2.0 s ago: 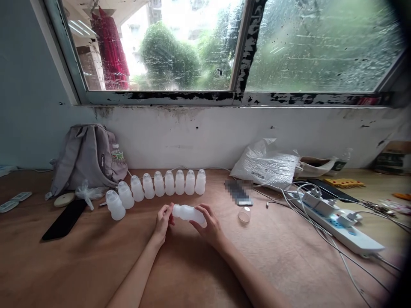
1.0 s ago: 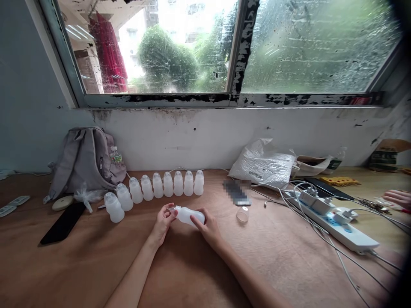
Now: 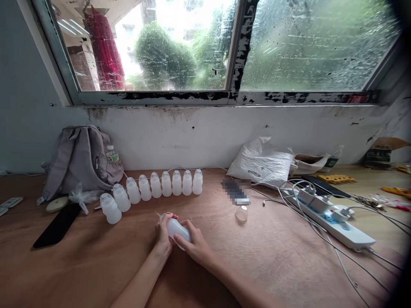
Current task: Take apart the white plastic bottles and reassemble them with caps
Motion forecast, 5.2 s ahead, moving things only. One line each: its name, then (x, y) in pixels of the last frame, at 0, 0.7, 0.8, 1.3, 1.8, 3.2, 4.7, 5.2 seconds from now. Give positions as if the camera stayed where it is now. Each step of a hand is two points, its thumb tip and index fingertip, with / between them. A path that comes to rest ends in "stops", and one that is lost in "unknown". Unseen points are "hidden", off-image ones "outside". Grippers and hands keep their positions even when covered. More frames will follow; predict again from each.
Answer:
white plastic bottle: (179, 231) (179, 218) (178, 218) (179, 220) (187, 230) (191, 235) (210, 185) (209, 184)
clear dome cap: (241, 214) (241, 214) (241, 214) (225, 213) (207, 212) (206, 225) (212, 175) (210, 174)
white screw ring: hidden (172, 203) (171, 201) (180, 203) (197, 218) (202, 228) hidden hidden
clear silicone nipple: hidden (170, 197) (170, 196) (181, 196) (202, 214) hidden hidden hidden
left hand: (171, 215)/(171, 216) (173, 209)/(179, 207) (171, 209)/(177, 206) (178, 212)/(182, 208) (190, 224)/(189, 220) (182, 222)/(187, 229) (189, 229)/(186, 217) (190, 229)/(186, 216)
right hand: (177, 236)/(178, 230) (194, 212)/(189, 218) (201, 209)/(200, 209) (211, 207)/(210, 203) (210, 203)/(211, 208) (205, 217)/(206, 225) (209, 193)/(212, 186) (208, 194)/(210, 186)

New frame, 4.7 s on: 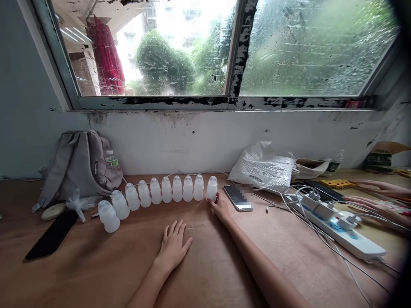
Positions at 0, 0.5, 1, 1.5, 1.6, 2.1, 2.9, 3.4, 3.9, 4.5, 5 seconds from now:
white plastic bottle: (212, 191) (210, 190) (210, 190) (209, 190) (209, 190) (209, 190) (209, 190) (215, 202) (185, 228) (183, 235) (188, 237)
clear dome cap: (213, 181) (212, 179) (211, 179) (211, 180) (211, 180) (211, 180) (211, 180) (227, 190) (191, 207) (191, 210) (192, 212)
left hand: (190, 239)/(188, 225) (191, 238)/(188, 224) (190, 236)/(188, 225) (189, 233)/(189, 221) (189, 233)/(189, 221) (189, 234)/(189, 222) (179, 218)/(181, 214) (174, 216)/(175, 212) (192, 225)/(185, 215) (187, 221)/(190, 228) (195, 227)/(192, 229)
right hand: (210, 199)/(213, 192) (209, 200)/(211, 191) (211, 200)/(216, 189) (203, 231)/(199, 221) (203, 234)/(200, 226) (206, 238)/(202, 227) (213, 191)/(217, 178) (222, 187)/(228, 183) (187, 207)/(189, 204) (190, 204)/(187, 203) (188, 202)/(187, 205)

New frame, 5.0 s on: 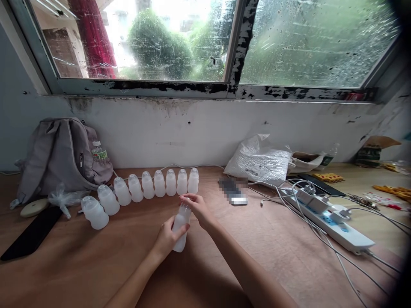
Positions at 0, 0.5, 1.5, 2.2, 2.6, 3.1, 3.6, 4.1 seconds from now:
white plastic bottle: (180, 233) (179, 237) (172, 229) (178, 237) (167, 239) (171, 238) (172, 235) (163, 218)
clear dome cap: (185, 208) (185, 211) (208, 204) stops
white screw ring: hidden (184, 215) (173, 207) (179, 211) (172, 213) (179, 214) (181, 212) (183, 212)
clear silicone nipple: hidden hidden (173, 199) (181, 204) (174, 204) (182, 207) stops
left hand: (187, 224)/(184, 225) (183, 227)/(187, 231) (175, 219)/(180, 212) (186, 233)/(185, 233) (167, 228)/(179, 228) (177, 229)/(185, 225) (178, 228)/(185, 224) (162, 207)/(170, 205)
right hand: (181, 197)/(180, 200) (183, 196)/(184, 204) (206, 204)/(207, 196) (167, 209)/(172, 212) (176, 212)/(170, 204) (184, 199)/(186, 204) (182, 198)/(183, 204) (185, 205)/(186, 206)

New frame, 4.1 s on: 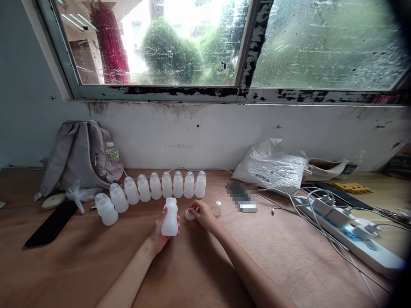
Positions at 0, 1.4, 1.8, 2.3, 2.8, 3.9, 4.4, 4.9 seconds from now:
white plastic bottle: (170, 219) (213, 190) stops
white plastic bottle: (200, 187) (200, 187) (200, 187) (200, 187) (200, 187) (200, 187) (201, 191) (185, 232)
clear dome cap: (201, 175) (201, 175) (201, 175) (201, 175) (201, 175) (201, 175) (216, 182) (187, 204)
white screw ring: (190, 215) (189, 216) (187, 216) (169, 217) (158, 213) (150, 211) stops
clear silicone nipple: (191, 210) (189, 212) (188, 212) (172, 215) (182, 211) (182, 210) (182, 210) hidden
left hand: (169, 208)/(177, 206) (172, 211)/(174, 206) (176, 219)/(178, 218) (171, 221)/(173, 212) (160, 213)/(157, 207) (151, 213)/(151, 204) (173, 217)/(172, 204) (191, 241)/(195, 233)
right hand: (191, 207)/(192, 209) (211, 190)/(213, 182) (192, 211)/(192, 207) (177, 215)/(172, 214) (184, 211)/(182, 208) (201, 181)/(201, 171) (214, 179)/(215, 177) (182, 198)/(187, 206)

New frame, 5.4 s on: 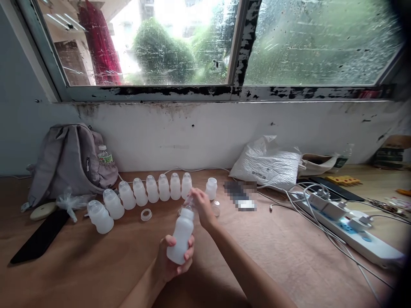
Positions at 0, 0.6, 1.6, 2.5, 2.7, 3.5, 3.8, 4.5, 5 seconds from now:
white plastic bottle: (181, 239) (180, 235) (182, 235) (169, 237) (170, 235) (163, 216) (167, 216) (200, 189) (200, 189)
clear dome cap: (191, 199) (205, 205) (208, 210) stops
white screw ring: (187, 215) (181, 212) (181, 212) (178, 214) (180, 214) (185, 233) stops
clear silicone nipple: (189, 207) (182, 205) (182, 206) (181, 207) (183, 207) (185, 227) stops
left hand: (177, 241)/(189, 247) (180, 236)/(190, 235) (191, 242)/(189, 237) (165, 237)/(178, 243) (167, 225)/(182, 238) (166, 216)/(163, 211) (172, 220)/(167, 209) (184, 238)/(186, 224) (184, 238)/(186, 226)
right hand: (195, 187)/(192, 195) (202, 206)/(203, 202) (170, 210)/(173, 212) (184, 197)/(186, 203) (185, 197)/(187, 204) (182, 222)/(181, 220) (176, 210)/(177, 207) (204, 186)/(203, 185) (207, 187)/(202, 182)

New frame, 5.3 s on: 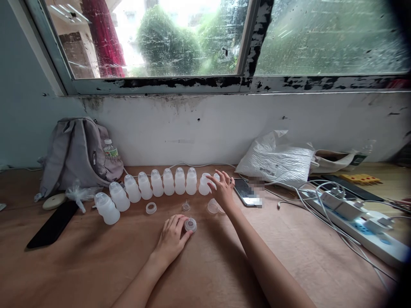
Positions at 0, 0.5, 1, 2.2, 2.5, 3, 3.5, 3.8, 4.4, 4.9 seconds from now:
white screw ring: (190, 226) (188, 222) (173, 215) (165, 209) (162, 208) (161, 208) stops
clear silicone nipple: (191, 223) (189, 220) (175, 214) (186, 209) (191, 206) (191, 205) (190, 204) (189, 205) stops
left hand: (190, 231)/(191, 220) (190, 228)/(189, 216) (175, 218)/(174, 209) (165, 212)/(161, 203) (161, 213)/(160, 201) (161, 214)/(159, 202) (162, 213)/(160, 200) (164, 215)/(161, 202) unknown
right hand: (210, 183)/(207, 177) (210, 181)/(207, 176) (176, 215)/(175, 212) (187, 212)/(183, 205) (191, 208)/(190, 204) (194, 208)/(192, 203) (192, 208)/(190, 202) (191, 207)/(186, 202) (192, 207)/(188, 202) (193, 200)/(192, 188)

